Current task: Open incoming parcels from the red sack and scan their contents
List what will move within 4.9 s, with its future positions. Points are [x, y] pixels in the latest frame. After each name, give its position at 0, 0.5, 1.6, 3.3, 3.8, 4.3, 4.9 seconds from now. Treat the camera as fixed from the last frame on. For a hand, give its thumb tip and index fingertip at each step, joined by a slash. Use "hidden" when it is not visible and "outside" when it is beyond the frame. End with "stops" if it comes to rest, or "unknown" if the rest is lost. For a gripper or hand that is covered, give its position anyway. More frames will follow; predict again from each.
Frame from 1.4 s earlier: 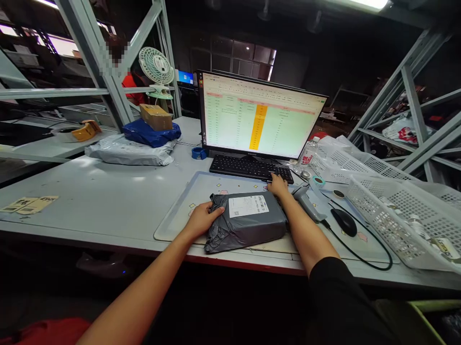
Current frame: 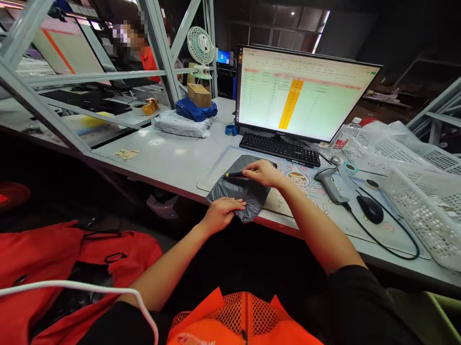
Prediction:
dark grey mailer bag: [240, 189] [246, 188] [239, 206] [271, 343] outside outside outside
white flat package: hidden hidden [251, 185] [243, 271] [242, 238] [241, 210] [274, 198]
black and yellow utility knife: [238, 175] [310, 192] [316, 196] stops
left hand: [231, 210]/[245, 210] [243, 222]/[255, 219] [236, 160]/[235, 162] [236, 242]/[243, 235] unknown
right hand: [244, 170]/[242, 174] [314, 199]/[313, 191] [253, 219]/[256, 227] [286, 284]/[281, 273] unknown

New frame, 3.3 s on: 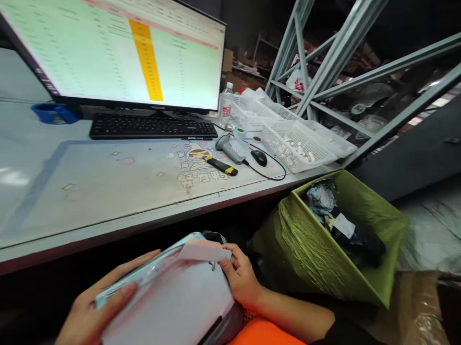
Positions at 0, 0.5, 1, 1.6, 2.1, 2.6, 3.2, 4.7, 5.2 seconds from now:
dark grey mailer bag: [220, 324] [338, 198] [319, 200] stops
white flat package: [166, 295] [145, 264] [125, 233] [176, 191] [179, 194] [180, 196] [180, 196] [167, 187] hidden
grey barcode scanner: [231, 148] [231, 148] [231, 148] [226, 147] [165, 135] [173, 140] [222, 135] [227, 149] [227, 149]
right hand: [219, 262]/[215, 254] [384, 186]/[383, 189] [316, 183]/[318, 185] [224, 158]/[230, 151] [180, 154]/[198, 152] [184, 154]/[195, 154] [212, 139]/[218, 136] [163, 138]/[161, 160] unknown

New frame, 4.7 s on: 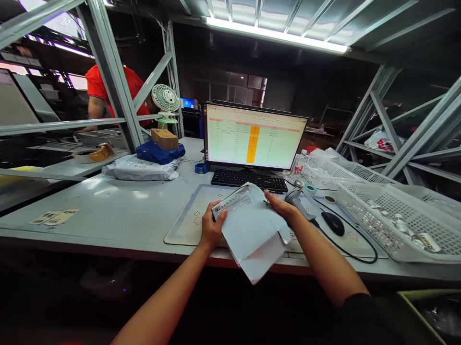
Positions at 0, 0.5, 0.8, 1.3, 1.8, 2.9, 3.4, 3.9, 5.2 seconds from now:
left hand: [226, 210]/[224, 205] [233, 212]/[234, 217] [236, 214]/[236, 220] [234, 211]/[232, 219] [237, 215]/[235, 223] [252, 225]/[251, 230] unknown

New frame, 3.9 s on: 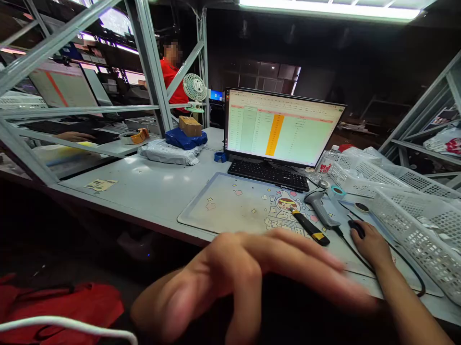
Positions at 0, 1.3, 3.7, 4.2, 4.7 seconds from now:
silver mailer bag: hidden hidden hidden [19, 252] [154, 238]
left hand: [214, 288]/[249, 296] [199, 205]/[197, 197] unknown

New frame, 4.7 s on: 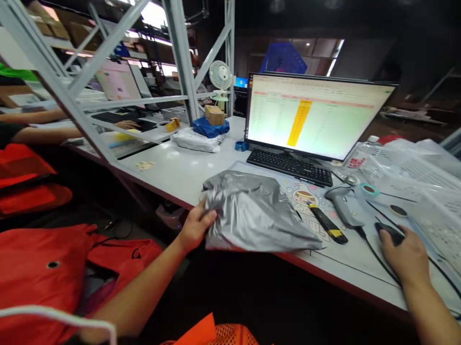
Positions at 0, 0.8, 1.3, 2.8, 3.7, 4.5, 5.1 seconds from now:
silver mailer bag: [179, 210] [265, 214] [232, 204] [230, 212] hidden hidden [228, 211]

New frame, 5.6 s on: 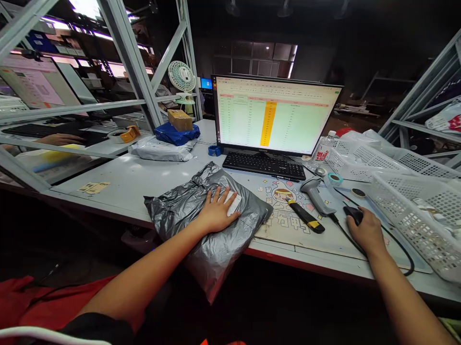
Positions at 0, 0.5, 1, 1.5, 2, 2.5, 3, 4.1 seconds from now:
grey barcode scanner: [317, 196] [313, 193] [313, 186] [282, 203] [276, 212] [311, 191] [324, 186] [325, 204]
silver mailer bag: [209, 223] [224, 221] [224, 211] [221, 211] [219, 210] [221, 221] [222, 220] [218, 214]
left hand: [239, 212]/[235, 192] [257, 219]/[255, 197] [267, 256]/[264, 222] [264, 253]/[270, 231] [263, 255]/[271, 232] [230, 266]/[240, 227] [198, 233]/[209, 213] [195, 225]/[203, 210]
right hand: [348, 216]/[356, 206] [315, 200]/[323, 191] [308, 196]/[317, 190] [285, 221]/[286, 216] [281, 230]/[284, 228] [309, 198]/[314, 196] [312, 184]/[316, 183] [272, 177]/[281, 169]

